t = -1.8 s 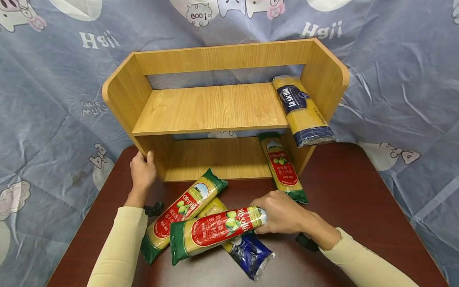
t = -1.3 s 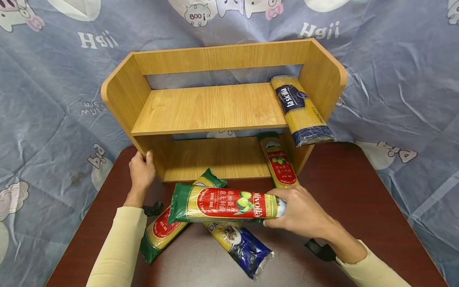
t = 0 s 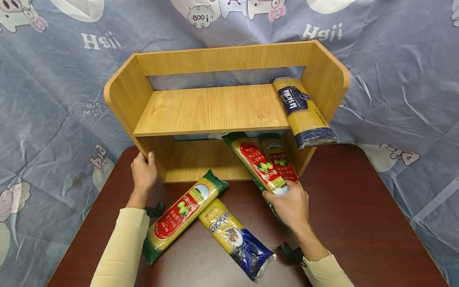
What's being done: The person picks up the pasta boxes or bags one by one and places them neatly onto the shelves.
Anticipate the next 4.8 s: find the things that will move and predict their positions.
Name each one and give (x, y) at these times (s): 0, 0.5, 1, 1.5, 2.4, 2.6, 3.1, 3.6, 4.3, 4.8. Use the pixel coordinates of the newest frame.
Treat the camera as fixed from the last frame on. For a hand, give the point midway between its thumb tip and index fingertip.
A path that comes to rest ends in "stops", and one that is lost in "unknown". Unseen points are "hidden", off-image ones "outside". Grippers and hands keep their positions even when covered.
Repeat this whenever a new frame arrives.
green and red Olivoila spaghetti pack: (258, 167) (254, 166) (250, 163) (247, 163) (241, 166) stops
right hand: (278, 189) (265, 188) (258, 181) (253, 178) (248, 183) (248, 182) (250, 174) (250, 175) (243, 177) (234, 177)

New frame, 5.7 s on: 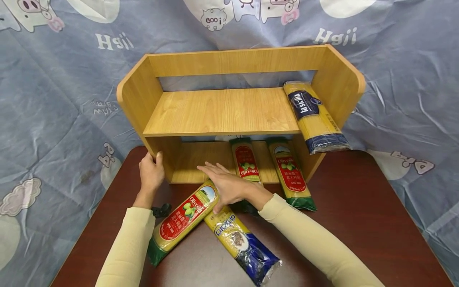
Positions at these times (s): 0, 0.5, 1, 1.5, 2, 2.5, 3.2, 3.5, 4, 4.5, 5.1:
green and red Olivoila spaghetti pack: (188, 214) (188, 214) (188, 212) (187, 212) (185, 213) (183, 212) (194, 207) (205, 197) (216, 181) (223, 170) (224, 166)
right hand: (210, 191) (204, 202) (204, 205) (206, 208) (204, 207) (204, 206) (217, 206) (228, 201) (239, 195) (241, 189) (233, 182)

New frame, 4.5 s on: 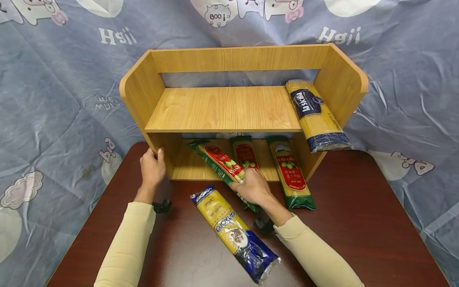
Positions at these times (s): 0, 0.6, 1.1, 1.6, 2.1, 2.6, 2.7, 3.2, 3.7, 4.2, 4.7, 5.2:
green and red Olivoila spaghetti pack: (224, 167) (225, 163) (222, 163) (215, 162) (210, 163) (209, 166) stops
right hand: (242, 187) (233, 180) (229, 172) (221, 170) (214, 175) (212, 177) (213, 178) (217, 179) (225, 179) (241, 185) (254, 201) (255, 228)

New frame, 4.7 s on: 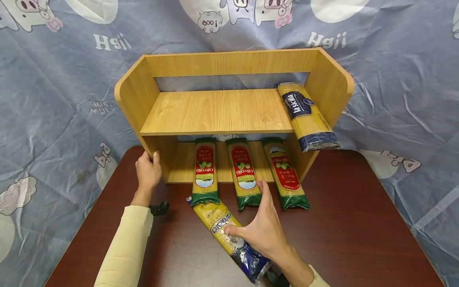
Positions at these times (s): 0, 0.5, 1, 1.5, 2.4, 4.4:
yellow and blue Ankara spaghetti pack: (227, 233) (227, 233) (227, 233) (227, 233) (230, 231) (236, 255)
right hand: (249, 201) (250, 227) (249, 234) (245, 238) (242, 241) (253, 273)

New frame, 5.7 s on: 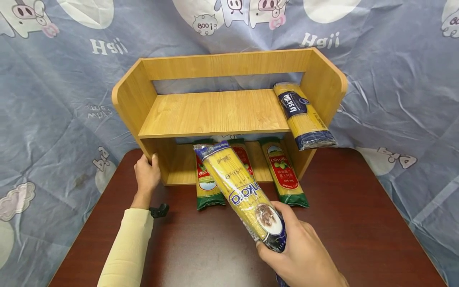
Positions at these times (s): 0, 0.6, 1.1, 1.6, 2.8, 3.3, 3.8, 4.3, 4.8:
yellow and blue Ankara spaghetti pack: (252, 204) (260, 160) (250, 140) (242, 126) (231, 111) (226, 109) (224, 112) (228, 114) (228, 114)
right hand: (267, 224) (273, 179) (264, 157) (256, 139) (240, 123) (235, 116) (233, 115) (243, 107) (250, 117)

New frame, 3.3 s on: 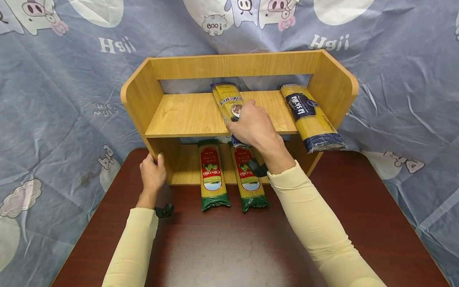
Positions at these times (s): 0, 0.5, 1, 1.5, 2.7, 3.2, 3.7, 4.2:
left hand: (166, 156) (166, 157) (166, 157) (166, 157) (166, 156) (166, 157) (155, 155) unknown
right hand: (243, 117) (241, 116) (252, 108) (260, 118) (294, 149) (303, 162) (304, 168) unknown

